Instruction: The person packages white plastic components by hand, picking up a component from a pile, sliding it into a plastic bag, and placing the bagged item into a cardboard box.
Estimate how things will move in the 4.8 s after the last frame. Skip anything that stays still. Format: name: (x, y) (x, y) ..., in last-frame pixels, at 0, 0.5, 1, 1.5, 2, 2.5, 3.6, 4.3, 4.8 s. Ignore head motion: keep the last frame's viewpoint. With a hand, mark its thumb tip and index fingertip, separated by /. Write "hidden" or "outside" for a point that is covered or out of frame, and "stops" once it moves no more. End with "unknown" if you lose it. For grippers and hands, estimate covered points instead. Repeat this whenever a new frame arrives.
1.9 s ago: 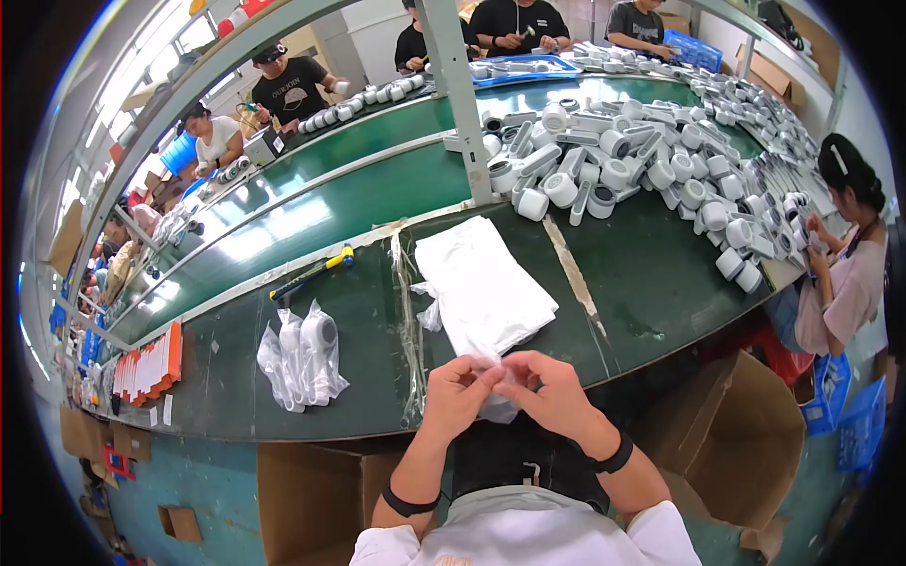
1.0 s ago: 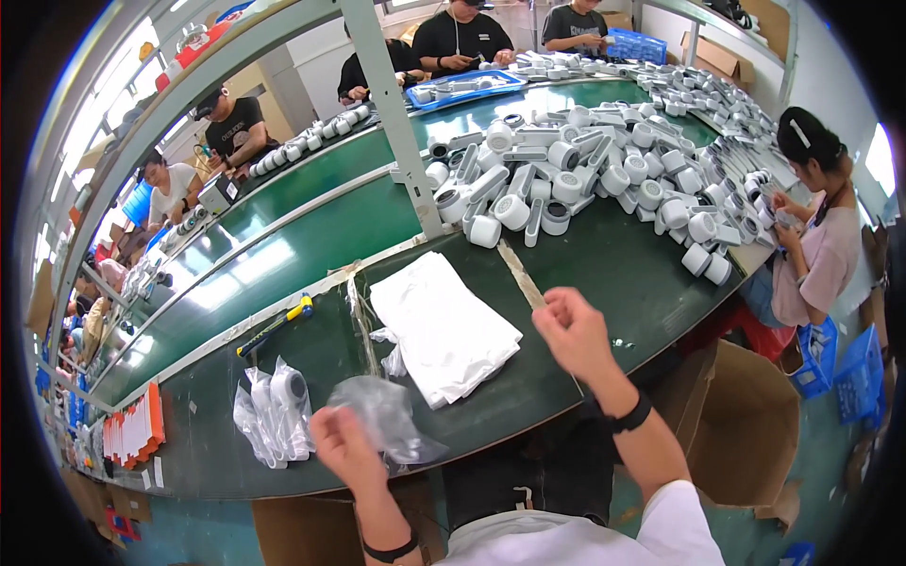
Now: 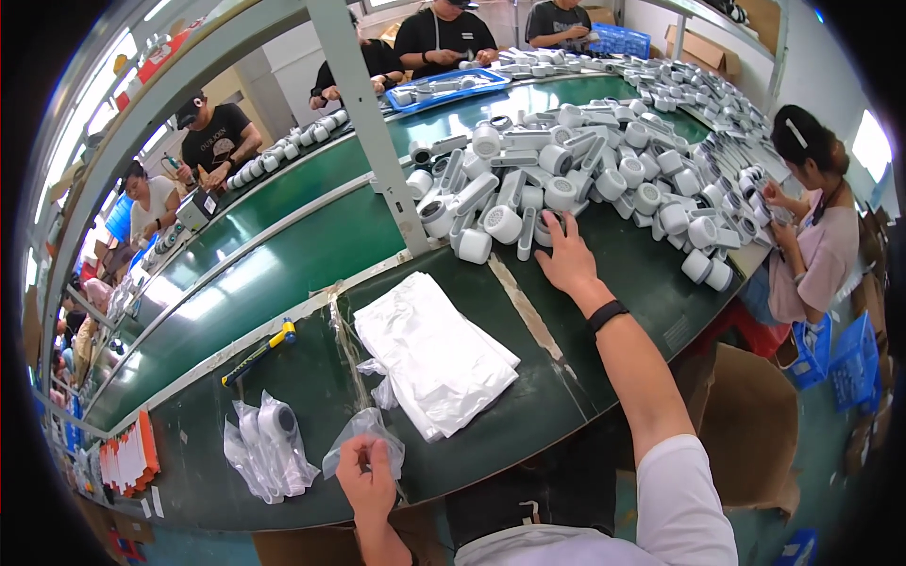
white handheld fan: hidden hidden hidden (622, 189) (622, 189) (622, 189) (506, 227) (574, 238) (630, 311)
white handheld fan: (721, 272) (721, 272) (721, 272) (721, 272) (721, 272) (633, 231) (547, 289) (478, 209) (478, 209)
white handheld fan: (701, 263) (701, 263) (701, 263) (701, 263) (701, 263) (610, 230) (517, 268) (431, 204) (431, 204)
clear plastic bag: (364, 441) (356, 424) (341, 407) (340, 392) (333, 429) (328, 475) (342, 446) (363, 386) (404, 350)
left hand: (381, 442)/(374, 444) (354, 420)/(352, 422) (343, 404)/(340, 406) (340, 389)/(338, 391) (329, 427)/(327, 426) (321, 477)/(319, 476) (337, 447)/(335, 446) (363, 382)/(362, 383) (411, 352)/(406, 350)
right hand: (541, 255)/(548, 215) (636, 218)/(641, 202) (644, 310)/(643, 302) (625, 363)/(623, 360) (610, 320)/(613, 300) (602, 224)/(635, 190) (527, 262)/(538, 229) (585, 296)/(583, 267) (619, 353)/(617, 335)

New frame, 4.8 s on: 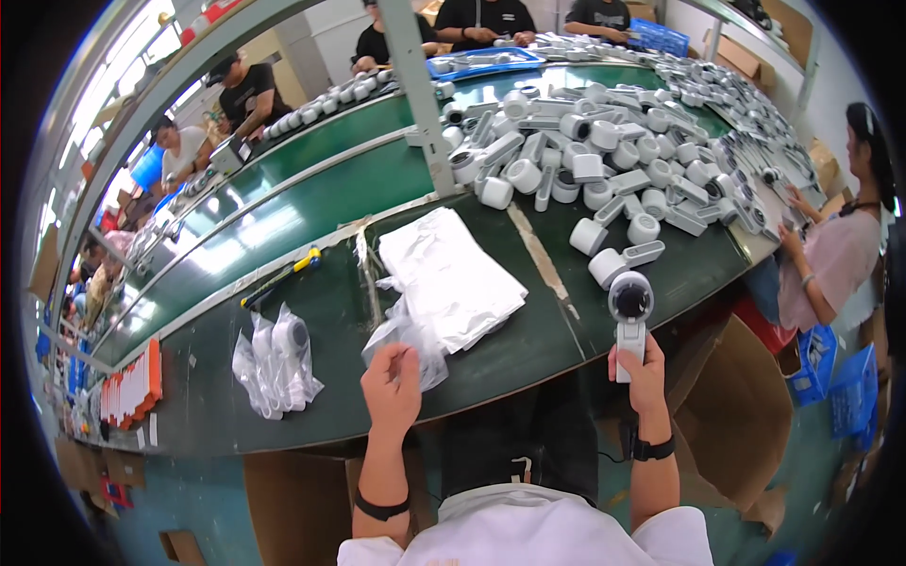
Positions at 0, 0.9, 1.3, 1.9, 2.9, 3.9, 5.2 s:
white handheld fan: (631, 311) (574, 257) (465, 219) (466, 238) (468, 231) (370, 384) (375, 340)
clear plastic bag: (405, 350) (383, 325) (325, 367) (338, 379) (338, 379) (369, 346) (355, 334)
left hand: (412, 352)/(407, 349) (369, 322)/(372, 321) (313, 379)/(314, 375) (333, 389)/(335, 384) (338, 391)/(341, 389) (378, 348)/(378, 344) (381, 362)/(374, 352)
right hand: (620, 353)/(618, 336) (577, 295)/(572, 280) (479, 255)/(483, 241) (484, 280)/(489, 260) (492, 273)/(496, 267) (457, 395)/(436, 342) (434, 357)/(422, 315)

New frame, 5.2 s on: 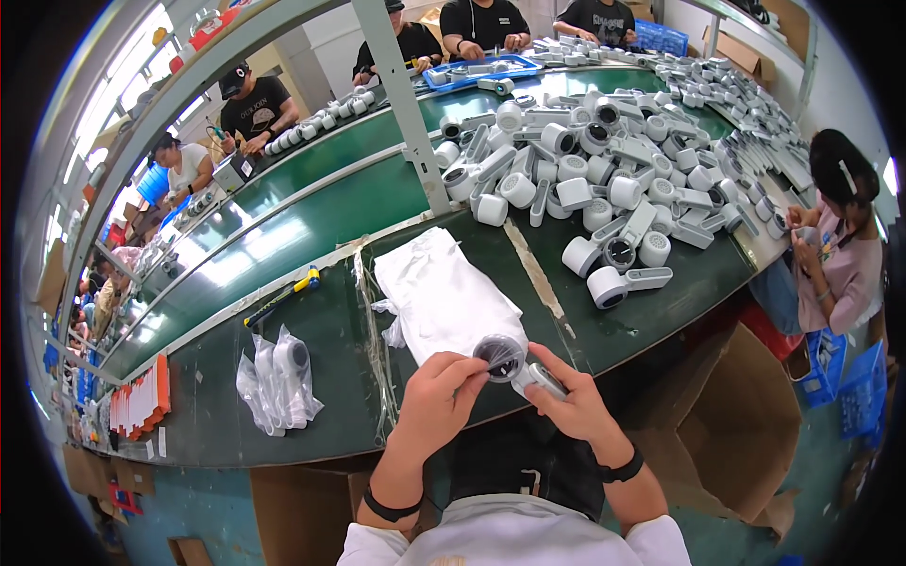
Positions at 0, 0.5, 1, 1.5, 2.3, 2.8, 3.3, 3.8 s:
white handheld fan: (511, 364) (510, 352) (497, 348) (358, 365) (239, 393) stops
white handheld fan: (616, 286) (616, 286) (616, 286) (616, 286) (616, 286) (616, 286) (607, 288) (551, 339)
clear plastic bag: (500, 352) (512, 352) (504, 364) (372, 378) (242, 399) (241, 406) stops
left hand: (482, 379)/(482, 368) (530, 415)/(534, 409) (512, 394)/(500, 363) (384, 400)/(381, 383) (250, 408)/(242, 414) (379, 388)/(376, 378) (456, 365)/(451, 348) (463, 348)/(458, 343)
right hand: (528, 392)/(530, 346) (520, 380)/(547, 326) (517, 382)/(514, 354) (480, 404)/(481, 395) (504, 374)/(505, 367) (628, 298)/(632, 278) (622, 316)/(627, 297) (560, 366)/(561, 348)

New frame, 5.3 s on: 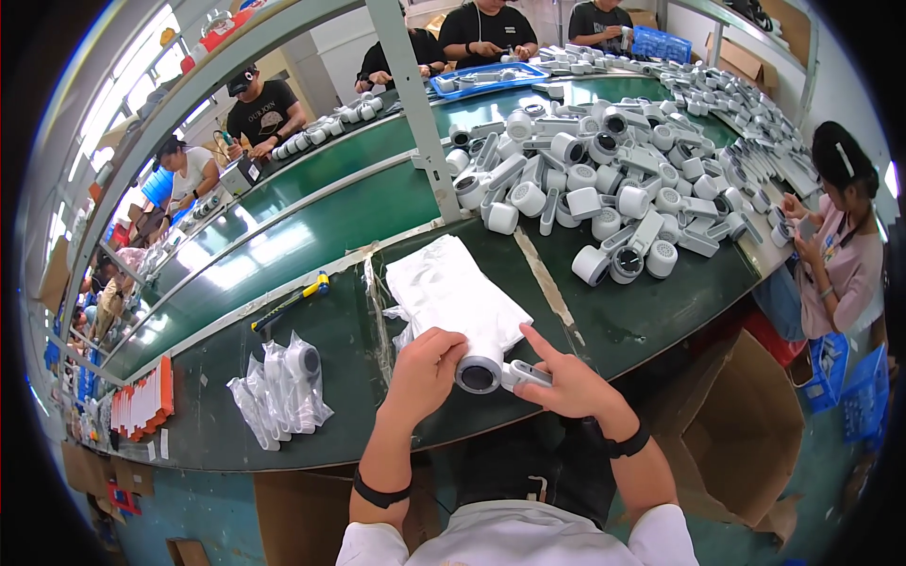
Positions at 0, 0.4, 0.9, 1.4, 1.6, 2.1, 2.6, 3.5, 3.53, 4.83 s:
white handheld fan: (490, 372) (486, 379) (485, 356) (490, 350) (490, 351) (493, 338) (509, 327) (389, 332) (379, 333) (231, 405)
clear plastic bag: (464, 334) (461, 340) (465, 343) (474, 340) (477, 341) (492, 334) (509, 330) (398, 346) (387, 345) (233, 410)
left hand: (460, 347)/(460, 343) (451, 352)/(453, 347) (451, 352)/(453, 349) (471, 359)/(469, 350) (477, 357)/(472, 345) (506, 389)/(520, 382) (529, 409)/(532, 396) (427, 378)/(419, 358) (418, 380)/(410, 361) (241, 425)/(229, 425)
right hand: (522, 392)/(525, 325) (519, 393)/(510, 334) (511, 377)/(507, 342) (507, 379)/(525, 329) (507, 383)/(523, 327) (514, 370)/(523, 324) (521, 355)/(528, 343) (510, 385)/(508, 381) (513, 389)/(511, 386) (517, 391)/(517, 384)

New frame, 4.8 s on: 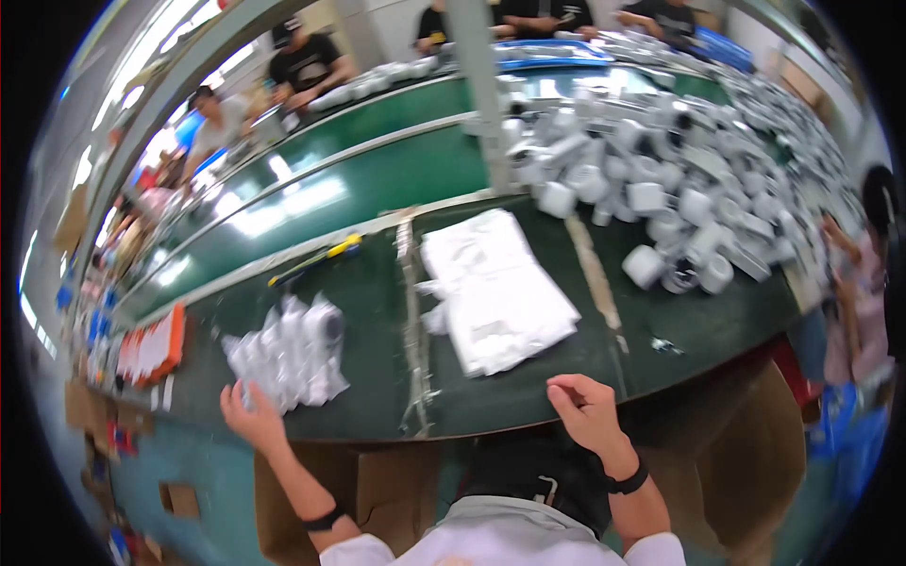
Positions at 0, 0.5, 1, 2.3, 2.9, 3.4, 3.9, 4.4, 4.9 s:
white handheld fan: (687, 267) (688, 268) (678, 271) (572, 384) (621, 333) (601, 423) (561, 400) (563, 365) (594, 352)
clear plastic bag: hidden (504, 292) (504, 294) (509, 303) (553, 349) (564, 361) (560, 366) (559, 359) (594, 363)
left hand: (249, 385)/(236, 383) (507, 359)/(503, 342) (505, 341)/(503, 336) (510, 325)/(511, 318) (533, 349)/(538, 345) (552, 357)/(555, 354) (551, 374)/(555, 368) (564, 402)/(573, 397) (572, 446)/(579, 442)
right hand: (551, 391)/(552, 383) (710, 277)/(699, 248) (694, 272)/(683, 255) (559, 412)/(560, 375) (581, 364)/(597, 346) (604, 458)/(611, 393) (575, 432)/(577, 370) (562, 400)/(584, 353) (582, 364)/(610, 330)

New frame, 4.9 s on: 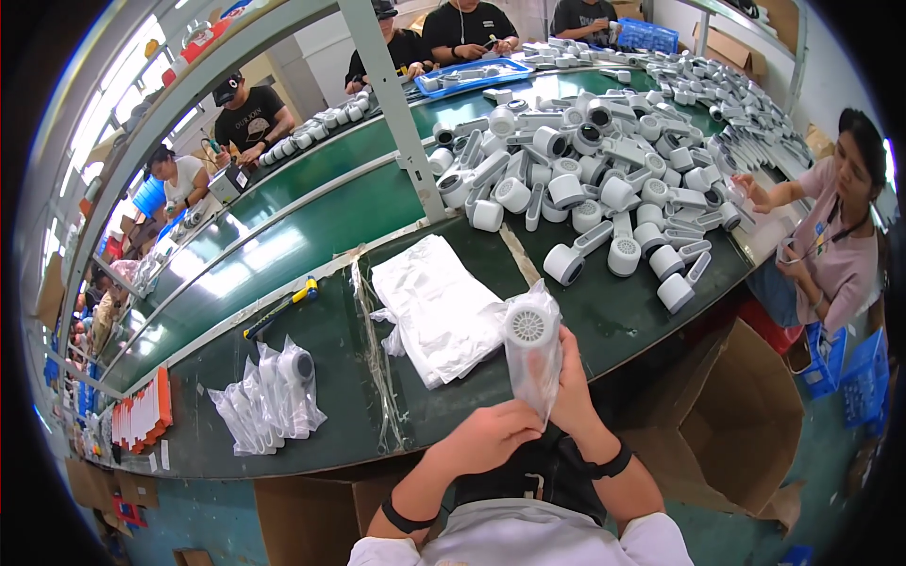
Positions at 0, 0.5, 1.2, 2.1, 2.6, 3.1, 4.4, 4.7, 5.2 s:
white handheld fan: (242, 405) (242, 405) (242, 405) (242, 405) (243, 406) (241, 406) (228, 414) (210, 452) (300, 534)
white handheld fan: (225, 409) (225, 409) (225, 409) (225, 409) (226, 415) (224, 415) (213, 426) (198, 465) (294, 546)
white handheld fan: (534, 344) (495, 345) (196, 437) (222, 426) (224, 427) (221, 426) (214, 438) (199, 480) (308, 562)
clear plastic bag: (246, 413) (246, 413) (246, 413) (246, 413) (246, 411) (243, 412) (230, 420) (213, 456) (304, 537)
clear plastic bag: (229, 417) (229, 417) (229, 417) (229, 417) (229, 420) (227, 420) (215, 431) (202, 469) (298, 548)
clear plastic bag: (534, 354) (494, 354) (203, 442) (224, 430) (224, 432) (223, 431) (214, 442) (199, 482) (308, 564)
bagged white handheld fan: (259, 400) (259, 400) (259, 400) (259, 400) (259, 399) (256, 396) (245, 406) (226, 438) (310, 522)
left hand: (534, 434)/(538, 429) (503, 385)/(500, 357) (215, 456)/(213, 462) (272, 419)/(247, 419) (277, 428)/(248, 426) (274, 427)/(250, 429) (265, 438)/(244, 443) (252, 474)/(229, 486) (338, 541)/(332, 553)
right hand: (526, 358)/(547, 322) (502, 373)/(510, 341) (497, 392)/(497, 386) (503, 389)/(504, 383) (503, 389)/(504, 384) (504, 389)/(504, 385) (507, 386)/(509, 383) (512, 382)/(513, 378) (520, 372)/(522, 367)

